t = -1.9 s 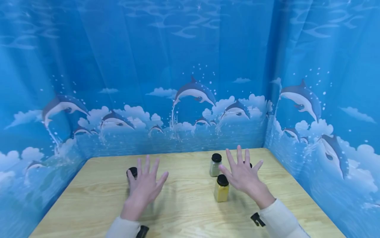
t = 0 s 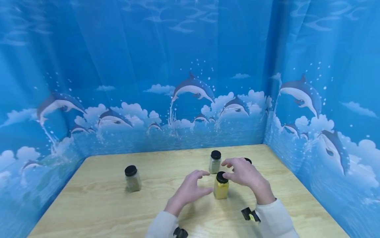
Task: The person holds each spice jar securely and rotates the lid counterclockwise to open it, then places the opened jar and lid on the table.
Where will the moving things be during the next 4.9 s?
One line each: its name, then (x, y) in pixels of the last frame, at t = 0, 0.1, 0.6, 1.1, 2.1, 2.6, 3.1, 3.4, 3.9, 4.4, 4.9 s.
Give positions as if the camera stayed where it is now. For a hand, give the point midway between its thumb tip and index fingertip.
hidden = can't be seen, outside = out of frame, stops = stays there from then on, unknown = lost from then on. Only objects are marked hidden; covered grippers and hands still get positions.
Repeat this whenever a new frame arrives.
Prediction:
yellow spice jar: (221, 188) (221, 188) (221, 188) (222, 188) (213, 190) (209, 191) stops
black jar lid: (222, 177) (222, 177) (222, 177) (222, 177) (213, 179) (208, 180) stops
left hand: (211, 182) (213, 182) (219, 187) (220, 187) (213, 189) (209, 191) (208, 191) (208, 192) (209, 192) (211, 188) (211, 188)
right hand: (222, 173) (222, 173) (220, 174) (220, 175) (210, 177) (208, 178) (206, 179) (206, 182) (206, 183) (205, 183) (207, 186)

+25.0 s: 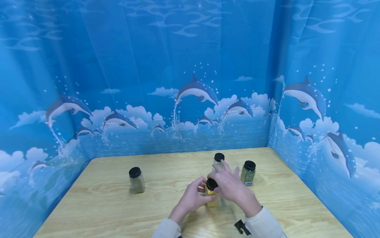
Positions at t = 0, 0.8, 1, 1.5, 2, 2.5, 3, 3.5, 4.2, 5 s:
yellow spice jar: (211, 195) (212, 195) (211, 195) (212, 195) (207, 192) (197, 186) (188, 183) (181, 180) (176, 178) (171, 173)
black jar lid: (211, 183) (212, 182) (211, 183) (212, 183) (211, 174) (213, 175) (204, 179) (192, 179) (188, 183) (184, 181)
left hand: (213, 193) (213, 193) (213, 193) (213, 193) (208, 190) (199, 185) (189, 183) (181, 179) (178, 177) (172, 170)
right hand: (211, 187) (209, 184) (209, 186) (209, 186) (208, 175) (209, 179) (202, 183) (188, 177) (188, 181) (183, 180)

